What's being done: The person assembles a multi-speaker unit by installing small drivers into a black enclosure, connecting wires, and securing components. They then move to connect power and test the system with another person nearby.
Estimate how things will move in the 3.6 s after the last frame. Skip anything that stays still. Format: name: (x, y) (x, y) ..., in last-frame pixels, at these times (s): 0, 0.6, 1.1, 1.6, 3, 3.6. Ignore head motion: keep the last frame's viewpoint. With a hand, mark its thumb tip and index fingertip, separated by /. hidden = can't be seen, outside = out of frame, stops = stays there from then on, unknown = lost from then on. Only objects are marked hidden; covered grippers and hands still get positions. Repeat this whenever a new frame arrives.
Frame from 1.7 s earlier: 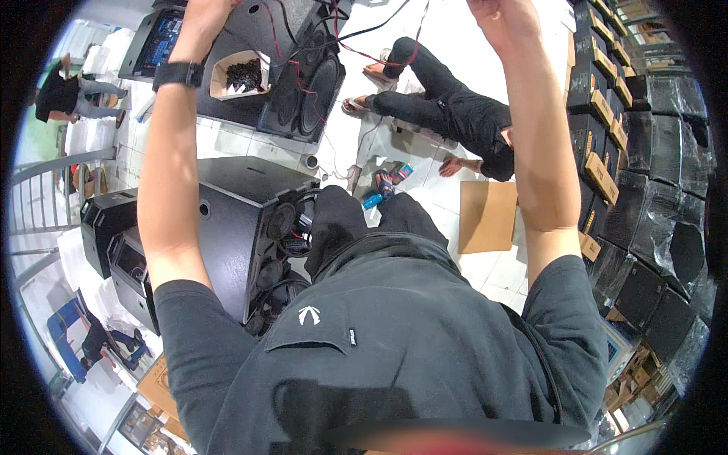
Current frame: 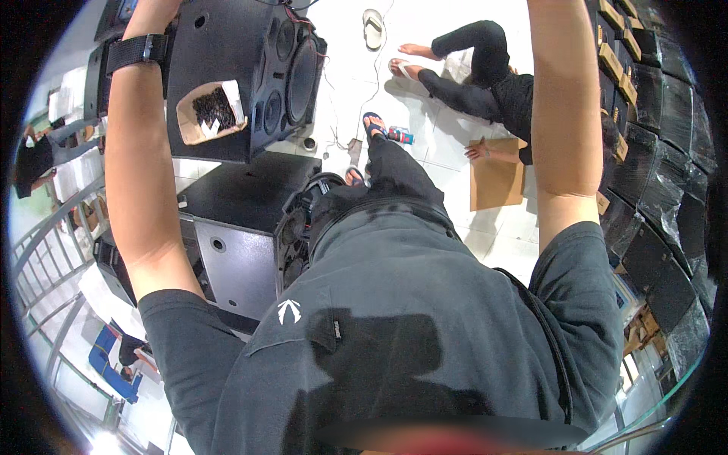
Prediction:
red and black power wire: (305, 18) outside hidden hidden hidden hidden

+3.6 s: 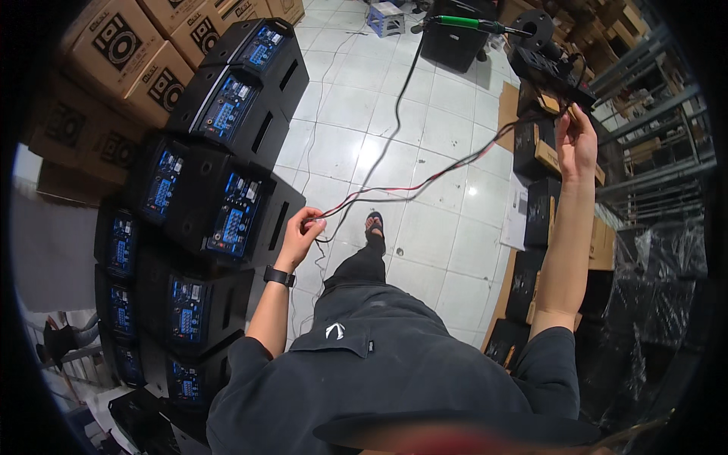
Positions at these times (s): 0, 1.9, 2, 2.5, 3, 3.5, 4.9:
black power strip on wooden stand with solder spool: (549, 74) outside outside outside (414, 0) (406, 17) outside
green-handled soldering iron: (469, 23) outside outside outside outside (383, 6) outside
red and black power wire: (409, 189) outside outside outside outside outside outside
right hand: (574, 106)/(571, 109) outside outside outside (420, 1)/(417, 3) (412, 17)/(409, 19) outside/(415, 1)

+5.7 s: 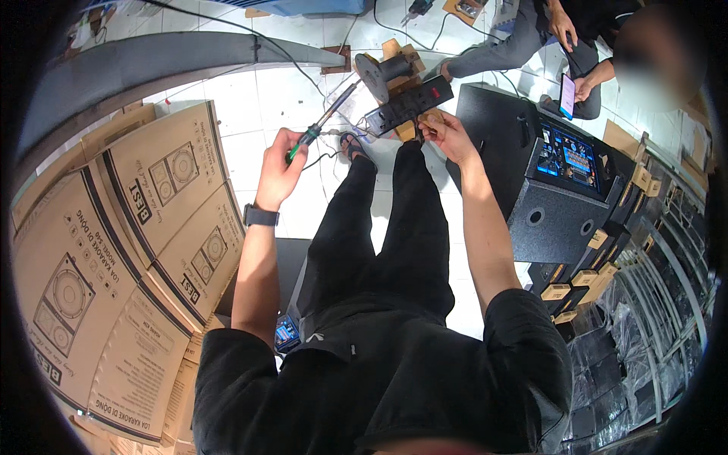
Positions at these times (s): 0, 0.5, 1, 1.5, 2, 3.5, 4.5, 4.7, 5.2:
black power strip on wooden stand with solder spool: (407, 104) (405, 100) (409, 86) (414, 75) (409, 63) (390, 56) hidden hidden (393, 48)
green-handled soldering iron: (312, 133) (316, 120) (332, 86) (340, 74) (358, 56) hidden (358, 65) (360, 60) (369, 49)
red and black power wire: (336, 146) (336, 146) (336, 146) (336, 146) (336, 146) (336, 146) (336, 146) (336, 146) (371, 90)
left hand: (303, 146)/(299, 142) (316, 122)/(310, 114) (338, 90)/(332, 79) (341, 83)/(341, 67) (349, 68)/(343, 63) (346, 65)/(350, 60) (357, 64)/(358, 60) (350, 52)/(352, 51) (359, 129)/(357, 128)
right hand: (429, 118)/(422, 116) (429, 112)/(422, 109) (436, 98)/(429, 95) (440, 90)/(432, 88) (425, 81)/(418, 80) (409, 60)/(405, 59) (397, 78)/(402, 71) (380, 104)/(379, 90) (398, 108)/(397, 104)

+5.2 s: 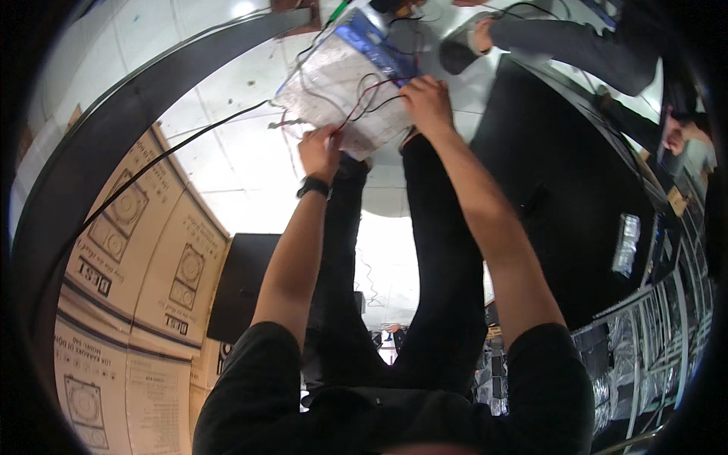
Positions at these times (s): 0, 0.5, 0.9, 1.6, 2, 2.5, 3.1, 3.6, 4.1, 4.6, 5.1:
red and black power wire: (350, 118) (355, 120) (355, 112) (362, 104) stops
left hand: (340, 134)/(336, 131) (325, 181)/(324, 175) (345, 171)/(344, 160) (335, 280)/(316, 257) (351, 284)/(319, 260) (357, 281)/(323, 258) (295, 234)/(297, 222) (317, 251)/(319, 241) (299, 260)/(302, 247) (292, 277)/(293, 264) (297, 283)/(298, 269)
right hand: (405, 99)/(404, 94) (439, 110)/(445, 107) (420, 125)/(426, 119) (426, 255)/(435, 241) (422, 253)/(434, 235) (423, 251)/(434, 235) (427, 238)/(435, 226) (438, 235)/(444, 221) (434, 237)/(441, 221) (443, 250)/(450, 231) (436, 253)/(441, 238)

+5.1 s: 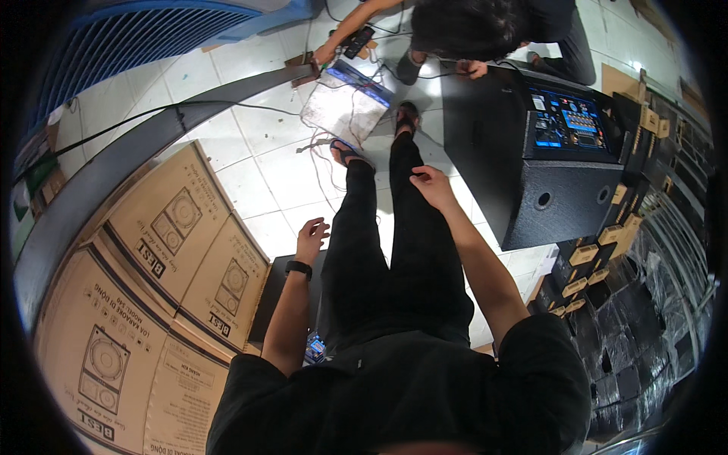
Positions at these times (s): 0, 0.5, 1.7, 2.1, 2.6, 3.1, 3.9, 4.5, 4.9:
left hand: (322, 225)/(323, 219) (324, 233)/(324, 227) (309, 228)/(310, 221) (286, 219)/(285, 212) (287, 201)/(288, 193) (293, 197)/(294, 192) (286, 199)/(285, 193) (282, 204)/(280, 197) (288, 205)/(286, 198)
right hand: (410, 179)/(413, 172) (404, 186)/(407, 178) (411, 182)/(413, 176) (419, 187)/(421, 180) (457, 200)/(459, 188) (435, 229)/(440, 207) (423, 215)/(428, 193) (405, 215)/(409, 191) (399, 212)/(403, 189)

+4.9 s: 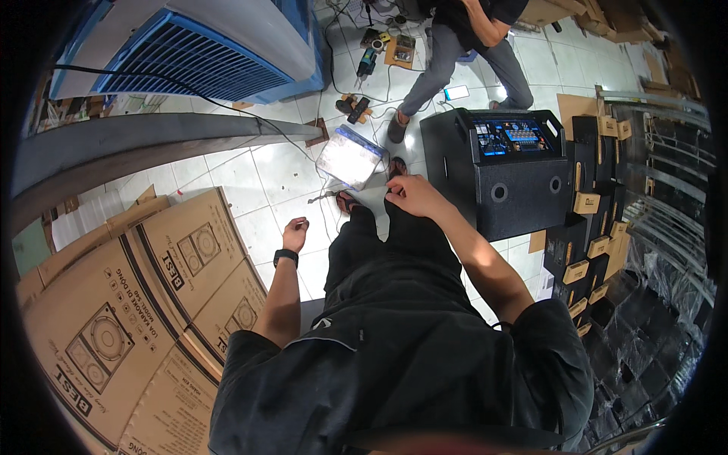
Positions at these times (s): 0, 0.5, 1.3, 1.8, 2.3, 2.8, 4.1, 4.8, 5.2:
red and black power wire: (323, 199) (323, 199) (323, 199) (323, 199) (314, 169) (329, 178) (332, 248) (314, 267) (336, 251)
left hand: (306, 223)/(304, 220) (317, 223)/(314, 221) (289, 198)/(290, 196) (290, 137)/(284, 133) (307, 135)/(291, 130) (315, 159)/(311, 151) (327, 252)/(333, 241) (338, 277)/(346, 267) (328, 295)/(313, 286)
right hand: (388, 198)/(390, 187) (386, 196)/(386, 186) (413, 197)/(414, 189) (424, 202)/(425, 194) (430, 216)/(431, 208) (420, 211)/(420, 203) (358, 249)/(340, 220) (321, 222)/(314, 216) (332, 284)/(334, 291)

